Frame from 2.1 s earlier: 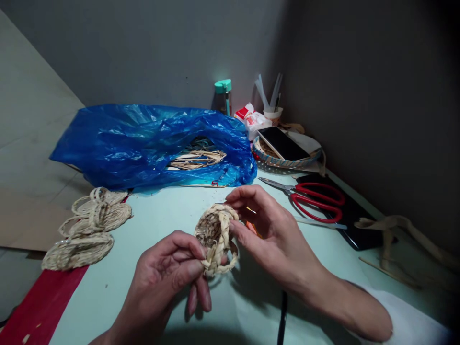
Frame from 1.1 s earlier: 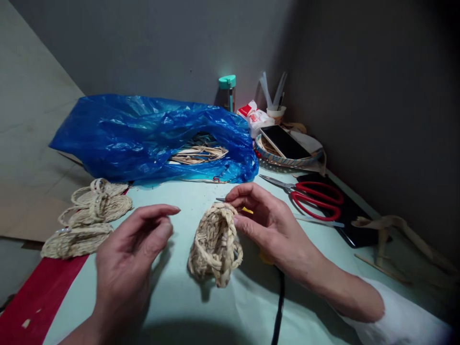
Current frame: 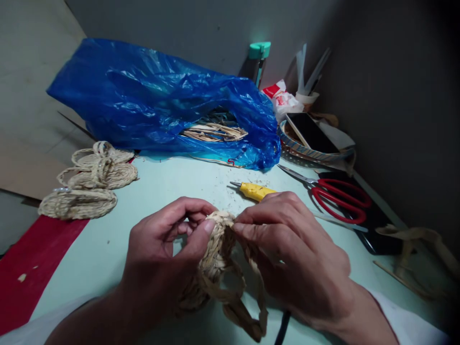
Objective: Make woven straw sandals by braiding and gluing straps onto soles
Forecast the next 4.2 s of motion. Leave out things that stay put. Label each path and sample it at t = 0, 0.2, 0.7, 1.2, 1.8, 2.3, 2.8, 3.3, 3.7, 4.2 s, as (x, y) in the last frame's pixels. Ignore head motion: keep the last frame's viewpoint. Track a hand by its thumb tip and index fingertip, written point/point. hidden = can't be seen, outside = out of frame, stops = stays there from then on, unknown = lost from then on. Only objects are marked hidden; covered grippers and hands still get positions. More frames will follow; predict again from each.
woven straw sandal: (214, 261) (215, 256) (226, 254) (224, 261) (215, 237) (220, 239) (225, 244) (234, 263) (233, 266) (241, 268)
left hand: (215, 218)/(217, 220) (212, 219)/(214, 221) (221, 223)/(223, 224) (225, 220)/(219, 217) (209, 192)/(203, 190) (215, 201)/(217, 187) (211, 202)/(219, 188) (230, 214)/(241, 197) (228, 213)/(241, 217) (222, 221)/(241, 221)
right hand: (247, 240)/(236, 241) (245, 246)/(231, 239) (248, 256)/(237, 240) (247, 231)/(241, 246) (261, 203)/(253, 201) (241, 222)/(231, 225) (237, 225)/(231, 221) (244, 227)/(242, 208) (242, 226)/(238, 239) (255, 234)/(239, 233)

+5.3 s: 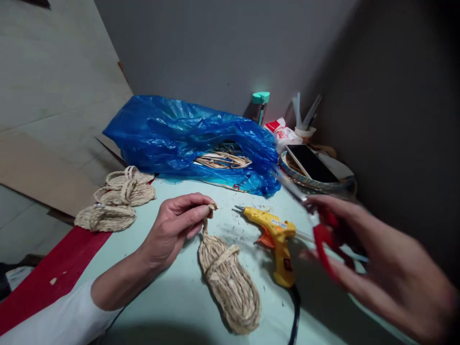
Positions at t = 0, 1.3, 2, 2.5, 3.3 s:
woven straw sandal: (229, 282) (219, 295) (216, 299) (221, 298) (224, 286)
red-handled scissors: (319, 222) (240, 248) (237, 235) (325, 247) (311, 211)
left hand: (212, 209)/(214, 206) (208, 229)/(215, 233) (205, 222)/(210, 228) (209, 214)/(211, 215) (210, 203)/(211, 201)
right hand: (306, 252)/(299, 211) (248, 246)/(240, 228) (250, 230)/(242, 227) (337, 254)/(326, 242) (285, 236)/(304, 248)

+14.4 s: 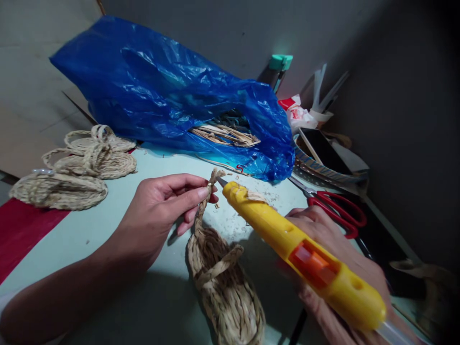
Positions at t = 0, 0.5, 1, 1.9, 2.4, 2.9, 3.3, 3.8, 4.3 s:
woven straw sandal: (226, 286) (226, 283) (227, 288) (231, 306) (211, 296) (214, 278) (230, 285) (239, 279) (242, 281)
yellow hot glue gun: (299, 249) (301, 240) (302, 230) (311, 218) (300, 221) stops
left hand: (212, 192)/(214, 190) (210, 191)/(211, 192) (213, 192)/(212, 190) (225, 263)/(229, 209) (228, 231)/(235, 204) (214, 229)/(233, 207) (222, 236)/(248, 220) (222, 229)/(245, 238) (233, 239)/(256, 249)

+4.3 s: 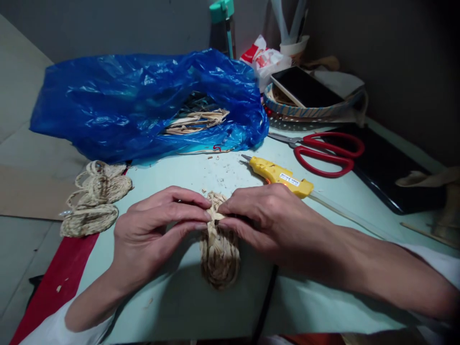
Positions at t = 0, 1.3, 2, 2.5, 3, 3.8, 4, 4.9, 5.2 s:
woven straw sandal: (219, 245) (220, 245) (221, 248) (220, 256) (216, 220) (236, 168) (236, 173) (211, 192) (212, 198)
left hand: (205, 215)/(218, 217) (213, 233)/(218, 215) unknown
right hand: (223, 221)/(222, 232) (224, 221)/(219, 230) (226, 232)/(226, 242) (222, 241)/(228, 254) (224, 228)/(226, 236) (254, 214)/(233, 209) (244, 210)/(238, 208) (250, 195)/(236, 189) (246, 200)/(217, 189)

